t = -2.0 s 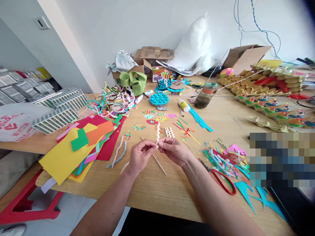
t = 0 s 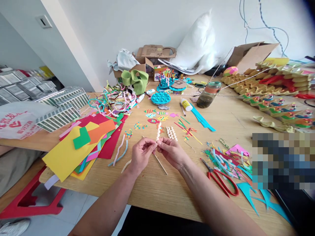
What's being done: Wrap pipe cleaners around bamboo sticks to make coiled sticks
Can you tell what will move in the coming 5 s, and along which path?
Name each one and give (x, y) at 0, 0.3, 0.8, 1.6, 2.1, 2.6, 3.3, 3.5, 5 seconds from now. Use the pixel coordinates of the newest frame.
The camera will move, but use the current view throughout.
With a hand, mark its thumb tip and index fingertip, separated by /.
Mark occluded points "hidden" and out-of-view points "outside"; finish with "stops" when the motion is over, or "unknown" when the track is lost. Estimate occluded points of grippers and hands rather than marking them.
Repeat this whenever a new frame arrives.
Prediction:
coiled cream pipe cleaner: (159, 132) (159, 131) (160, 130) (176, 134) stops
cream pipe cleaner: (127, 165) (127, 165) (127, 165) (127, 165) (127, 165) (127, 165) (139, 143) (146, 138) (140, 135)
left hand: (157, 145)/(156, 144) (156, 145)/(154, 144) (159, 146)/(156, 140) (157, 147)/(157, 142) (125, 132)/(123, 130) (111, 133)/(113, 132) (141, 137)/(139, 141) (149, 131)/(146, 136) (145, 131)/(147, 135)
right hand: (158, 142)/(158, 145) (157, 142)/(157, 146) (162, 137)/(162, 140) (180, 136)/(180, 140) (153, 151)/(159, 153) (156, 152)/(158, 155) (153, 144)/(153, 151) (148, 152)/(150, 154) (152, 148)/(151, 152)

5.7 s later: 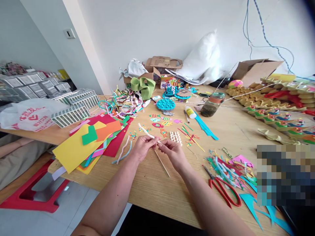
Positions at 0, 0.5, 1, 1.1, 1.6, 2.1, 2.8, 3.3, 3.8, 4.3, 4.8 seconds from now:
cream pipe cleaner: (149, 135) (149, 136) (149, 138) (148, 137) (148, 137) (147, 135) (146, 136) (163, 150) (165, 144) (165, 145) (159, 147)
left hand: (159, 140)/(161, 140) (161, 140)/(160, 142) (158, 139)/(154, 144) (158, 138)/(153, 143) (158, 138)/(155, 144) (155, 135)/(152, 141) (154, 135)/(154, 138) (170, 153)/(168, 161) (166, 147)/(169, 152) (162, 144)/(162, 149) (144, 129)/(144, 130)
right hand: (158, 144)/(157, 146) (162, 144)/(161, 146) (159, 147)/(158, 153) (159, 146)/(158, 150) (158, 145)/(159, 149) (163, 140)/(160, 147) (160, 147)/(157, 151) (166, 138)/(166, 141) (176, 134)/(176, 139) (179, 136)/(179, 130) (158, 151)/(162, 151)

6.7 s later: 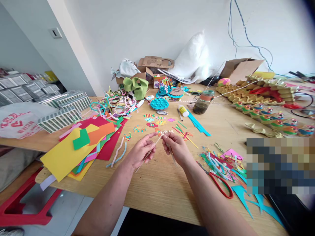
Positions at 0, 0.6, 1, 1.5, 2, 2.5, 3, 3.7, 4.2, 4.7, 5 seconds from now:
cream pipe cleaner: (170, 149) (170, 149) (168, 146) (167, 142) (164, 140) (164, 141) (164, 141) (164, 141) (159, 142) stops
bamboo stick: (149, 152) (148, 153) (147, 154) (151, 147) (154, 144) (153, 145) (154, 145) (154, 144) (147, 154) stops
left hand: (157, 144)/(158, 134) (156, 145)/(159, 135) (156, 145)/(159, 135) (156, 144)/(160, 135) (151, 146)/(161, 136) (152, 146)/(160, 137) (151, 146)/(161, 137) (155, 145)/(160, 137) (156, 143)/(154, 144) stops
right hand: (163, 136)/(163, 140) (163, 137)/(162, 139) (162, 137)/(162, 141) (162, 137)/(162, 141) (162, 137)/(162, 142) (161, 137)/(163, 142) (163, 135)/(162, 142) (162, 136)/(163, 143) (155, 143)/(157, 148) stops

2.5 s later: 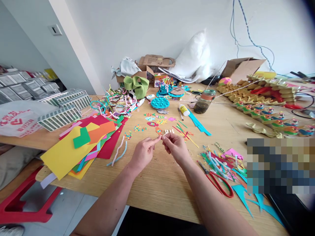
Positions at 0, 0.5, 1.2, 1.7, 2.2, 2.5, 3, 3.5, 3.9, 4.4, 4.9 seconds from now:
cream pipe cleaner: (165, 140) (165, 140) (165, 140) (160, 141) (159, 141) (159, 141) (159, 141) (159, 140) (158, 140) (159, 141) (166, 158)
bamboo stick: (154, 144) (154, 144) (154, 143) (148, 153) (148, 151) (148, 151) (148, 150) (148, 149) (148, 150) (148, 150) (144, 149)
left hand: (153, 145)/(161, 136) (151, 145)/(162, 136) (155, 144)/(161, 136) (157, 142)/(155, 143) (157, 141)/(154, 142) (157, 142)/(154, 144) (157, 141)/(156, 142) (156, 141)/(155, 142) (156, 141)/(156, 142) (156, 141)/(155, 142) (154, 140)/(153, 142)
right hand: (162, 136)/(163, 141) (164, 135)/(163, 141) (163, 136)/(163, 142) (156, 142)/(158, 147) (156, 143)/(157, 147) (156, 143)/(158, 148) (156, 142)/(159, 147) (156, 142)/(156, 147) (157, 141)/(158, 146) (156, 142)/(157, 147) (160, 137)/(156, 144)

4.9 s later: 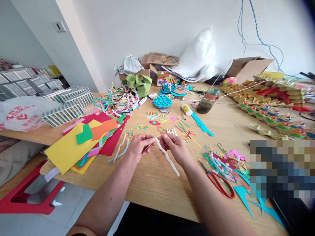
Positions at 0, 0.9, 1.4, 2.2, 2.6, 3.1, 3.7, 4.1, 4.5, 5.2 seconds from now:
cream pipe cleaner: (167, 157) (163, 157) (164, 136) (156, 130) (151, 131) (159, 142) (157, 141) (158, 140) (157, 140) (154, 130)
bamboo stick: (146, 147) (149, 145) (138, 155) (139, 155) (139, 155) (149, 147) (148, 146) (150, 146) (150, 145) (153, 148)
left hand: (156, 139)/(154, 140) (157, 140)/(155, 141) (158, 145)/(158, 145) (162, 147)/(158, 150) (160, 146)/(158, 151) (159, 146)/(154, 148) (156, 143)/(152, 147) (158, 140)/(153, 144) (158, 138)/(154, 141) (145, 131)/(143, 130)
right hand: (163, 136)/(158, 142) (159, 146)/(153, 144) (159, 142)/(159, 144) (158, 143)/(160, 146) (158, 140)/(161, 147) (160, 143)/(154, 142) (159, 144)/(158, 145) (159, 143)/(160, 147) (159, 141)/(159, 145) (151, 148)/(149, 145)

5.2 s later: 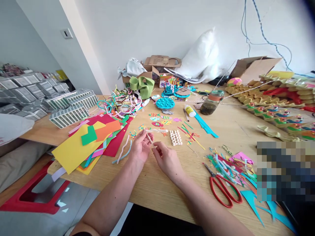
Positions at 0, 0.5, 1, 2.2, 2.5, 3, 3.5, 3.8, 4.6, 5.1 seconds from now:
cream pipe cleaner: (157, 131) (157, 121) (151, 126) (167, 136) (167, 137) (167, 136) (165, 144) (168, 156) (172, 151) (177, 140)
bamboo stick: (157, 149) (171, 137) (172, 137) (185, 155) (184, 154) (185, 153) (183, 151) (183, 151) (181, 143) (178, 129)
left hand: (148, 132)/(146, 131) (153, 135)/(153, 135) (155, 140)/(155, 140) (160, 147)/(160, 148) (160, 146)/(161, 146) (160, 147)/(160, 149) (158, 145)/(158, 147) (156, 145)/(155, 147) (158, 141)/(159, 143) (158, 140)/(158, 142)
right hand: (154, 149)/(152, 146) (172, 138)/(165, 137) (173, 139)/(166, 138) (162, 143)/(164, 148) (163, 143)/(165, 148) (162, 143)/(165, 148) (161, 146)/(160, 149) (161, 150)/(158, 152) (164, 144)/(160, 145) (162, 139)/(161, 140)

